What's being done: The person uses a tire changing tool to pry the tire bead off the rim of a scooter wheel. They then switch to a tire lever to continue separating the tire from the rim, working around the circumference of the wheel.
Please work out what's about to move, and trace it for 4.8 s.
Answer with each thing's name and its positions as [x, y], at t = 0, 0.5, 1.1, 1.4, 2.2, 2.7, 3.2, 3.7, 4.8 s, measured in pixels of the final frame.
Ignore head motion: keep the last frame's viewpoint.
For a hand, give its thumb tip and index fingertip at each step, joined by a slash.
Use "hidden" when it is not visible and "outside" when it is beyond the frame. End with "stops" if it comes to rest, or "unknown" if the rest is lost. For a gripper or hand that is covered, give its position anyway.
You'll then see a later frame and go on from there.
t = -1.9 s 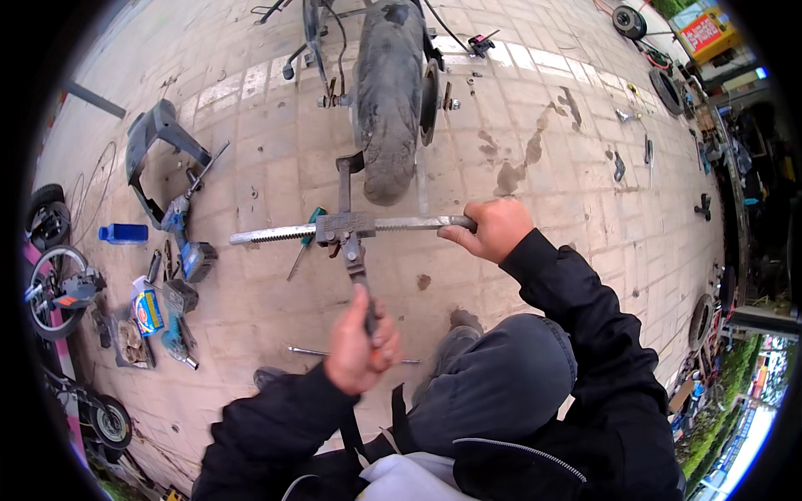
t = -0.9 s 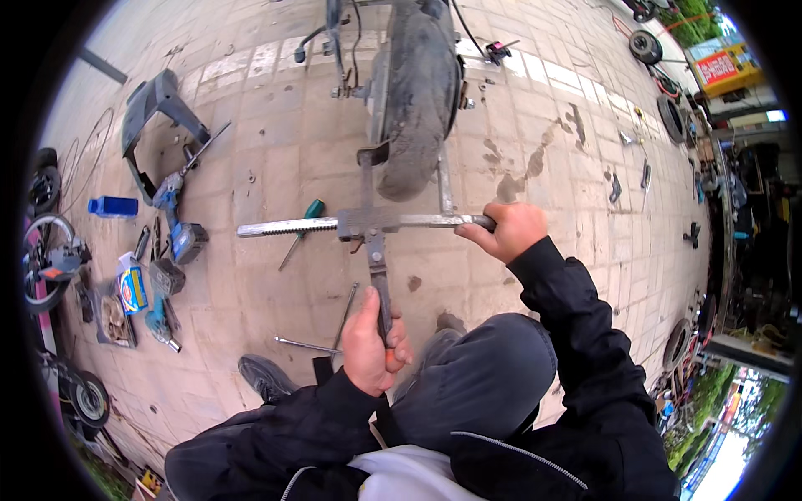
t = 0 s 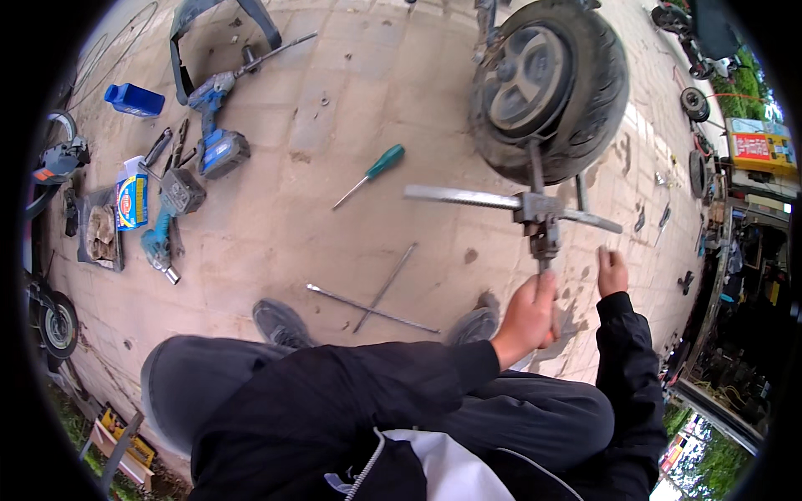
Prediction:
metal ratchet tire changing tool with orange knob: [539, 209] [557, 233] [537, 224] [529, 219] [525, 219] [528, 226] [596, 217] stops
long steel tire lever: [372, 311] [362, 309] [440, 310] [603, 357] [561, 225] [562, 223] [556, 206] [508, 193] [631, 210]
left hand: [549, 273]/[555, 299] [554, 276]/[557, 306] [539, 272]/[545, 304] [537, 271]/[544, 300] [533, 271]/[542, 299] [524, 270]/[527, 300] [561, 111]/[625, 113] [577, 122]/[623, 127] [585, 109]/[627, 106]
right hand: [591, 257]/[597, 257] [381, 292]/[394, 298] [468, 342]/[469, 337] [606, 404]/[610, 397] [552, 327]/[556, 304] [556, 311]/[553, 285] [523, 299]/[520, 276] [449, 243]/[457, 235] [638, 291]/[623, 271]

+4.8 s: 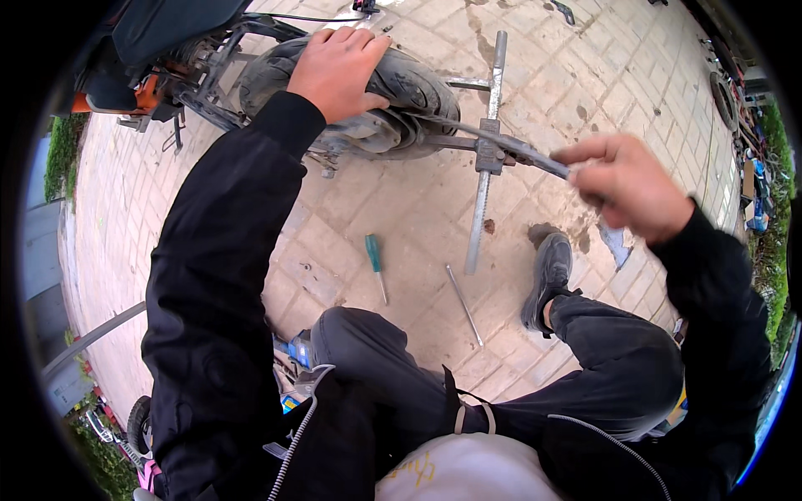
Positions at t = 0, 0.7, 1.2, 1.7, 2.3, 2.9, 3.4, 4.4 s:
long steel tire lever: [489, 137] [438, 204] [505, 160] [490, 141] [459, 184] [497, 168] [484, 122] [444, 169]
left hand: [379, 93]/[388, 40] [386, 90]/[387, 43] [376, 86]/[391, 35] [372, 85]/[381, 40] [375, 83]/[385, 46] [374, 83]/[382, 40] [365, 82]/[373, 35] [361, 81]/[363, 39]
right hand: [579, 185]/[558, 168] [455, 276]/[455, 254] [578, 219]/[562, 203] [573, 191]/[556, 176] [502, 256]/[499, 238] [571, 228]/[558, 211] [576, 165]/[557, 154] [497, 249]/[495, 230]

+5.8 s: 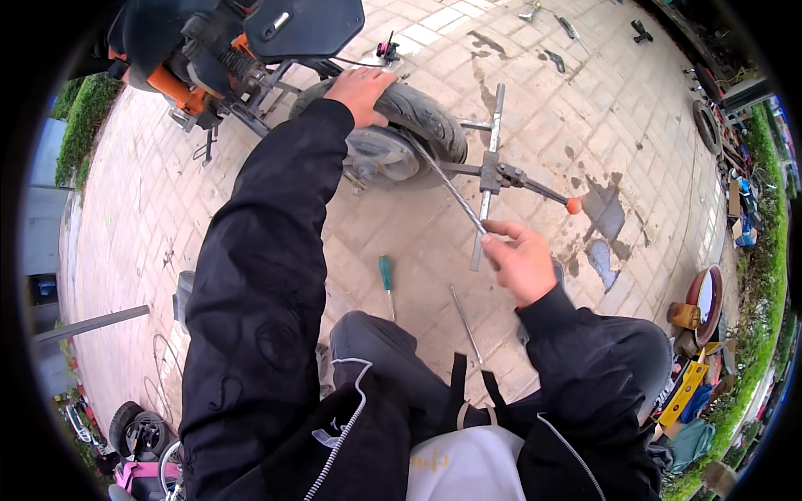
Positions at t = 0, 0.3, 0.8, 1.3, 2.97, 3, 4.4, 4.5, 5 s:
metal ratchet tire changing tool with orange knob: [491, 173] [491, 173] [491, 173] [491, 173] [491, 173] [491, 173] [472, 218] [471, 219] [444, 241]
long steel tire lever: [454, 190] [476, 182] [480, 158] [466, 177] [532, 157] [530, 155] [482, 155] stops
scooter wheel with black tire: [382, 132] [391, 139] [394, 137] [384, 141] [393, 135] [394, 136] [391, 148] stops
left hand: [382, 117]/[391, 76] [386, 119]/[384, 77] [383, 118]/[389, 75] [383, 115]/[382, 84] [372, 115]/[377, 77] [372, 115]/[377, 76] [505, 267]/[514, 280] [505, 265]/[515, 278] [489, 252]/[515, 255]
right hand: [487, 239]/[483, 233] [524, 230]/[517, 220] [544, 193]/[535, 186] [508, 212]/[504, 203] [560, 182]/[560, 181] [557, 179]/[558, 177] [515, 155]/[514, 142] [509, 160]/[515, 149] [501, 186]/[509, 180]

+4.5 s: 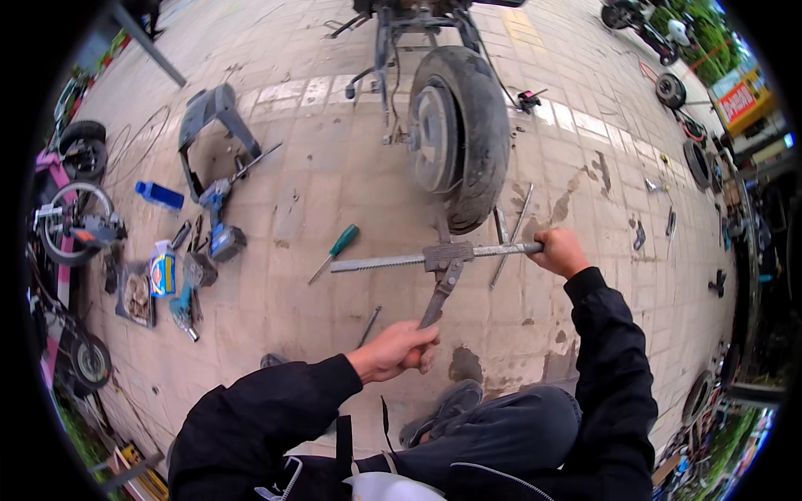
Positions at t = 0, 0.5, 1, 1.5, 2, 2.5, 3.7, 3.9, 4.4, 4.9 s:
metal ratchet tire changing tool with orange knob: [449, 256] [415, 249] [410, 252] [365, 231] [364, 314] [592, 288] [624, 221] stops
left hand: [436, 324]/[433, 345] [434, 300]/[453, 326] [440, 303]/[445, 332] [326, 284]/[303, 296] [320, 373]/[312, 384] [339, 265]/[346, 245] [454, 117]/[499, 101] [448, 120]/[499, 114] [432, 111]/[478, 92] [450, 122]/[497, 105]
right hand: [529, 255]/[542, 251] [501, 266]/[512, 268] [495, 273]/[506, 274] [504, 258]/[518, 261] [520, 320]/[535, 322] [565, 363]/[567, 372] [477, 221]/[516, 194] [461, 201]/[509, 178] [470, 180]/[505, 170] [491, 268]/[504, 270]

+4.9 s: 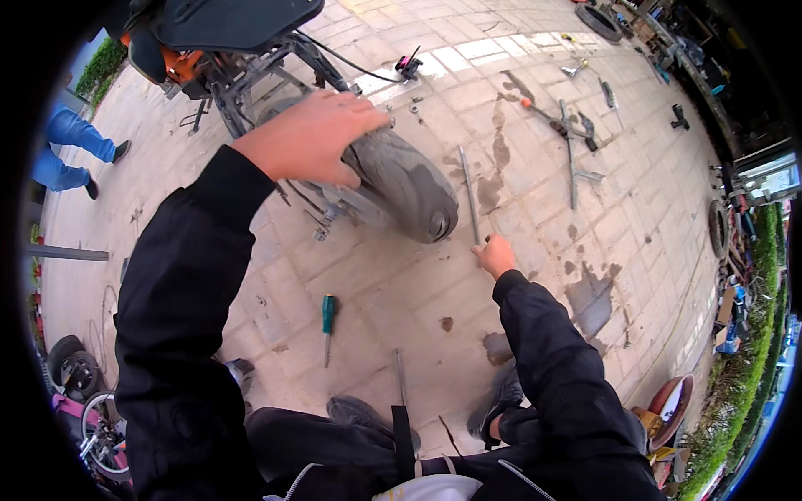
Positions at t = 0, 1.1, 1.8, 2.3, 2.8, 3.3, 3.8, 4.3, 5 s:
long steel tire lever: [470, 197] [425, 342] [447, 288] [397, 297] [434, 315] [447, 281] [412, 287] [455, 254] [450, 247]
left hand: [348, 173]/[384, 122] [353, 156]/[387, 117] [348, 161]/[377, 127] [358, 154]/[389, 119] [356, 149]/[378, 120] [351, 151]/[375, 122] [357, 150]/[376, 120] stops
right hand: [473, 250]/[487, 243] [443, 425]/[451, 414] [481, 354]/[492, 358] [382, 370]/[392, 364] [439, 388]/[445, 379] [468, 334]/[476, 327] [409, 332]/[416, 331] [490, 283]/[491, 279] [481, 273]/[483, 269]

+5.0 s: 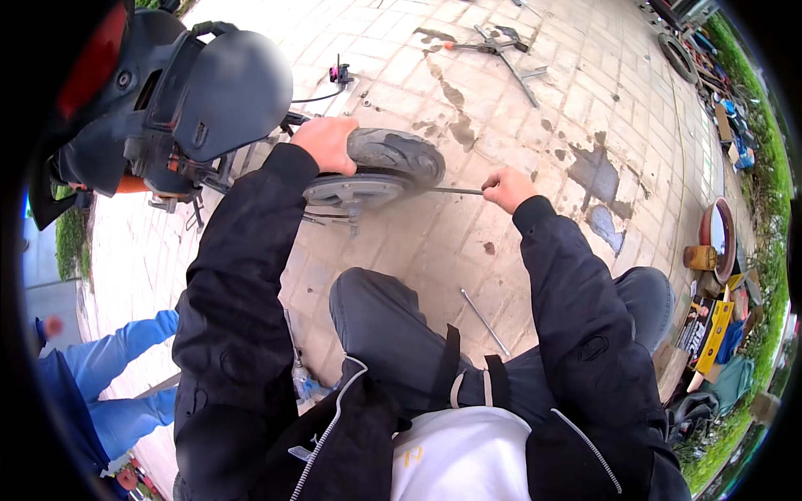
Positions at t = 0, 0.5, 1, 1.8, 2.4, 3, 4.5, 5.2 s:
long steel tire lever: [454, 190] [432, 229] [479, 242] [470, 79] [449, 95] [501, 91] [436, 223] [467, 163]
scooter wheel with black tire: [373, 169] [373, 169] [368, 178] [364, 174] [393, 205] [380, 219] [384, 188] [363, 188]
left hand: [350, 163]/[350, 131] [344, 166]/[348, 129] [344, 174]/[348, 137] [308, 145]/[284, 186] [386, 224]/[343, 239] [373, 249]/[329, 256] [361, 194]/[323, 167] [344, 177]/[315, 168]
right hand: [488, 196]/[487, 192] [458, 254]/[458, 254] [505, 268]/[503, 269] [527, 117]/[521, 120] [498, 120]/[493, 123] [481, 118]/[481, 139] [441, 210]/[437, 221] [502, 209]/[508, 214]

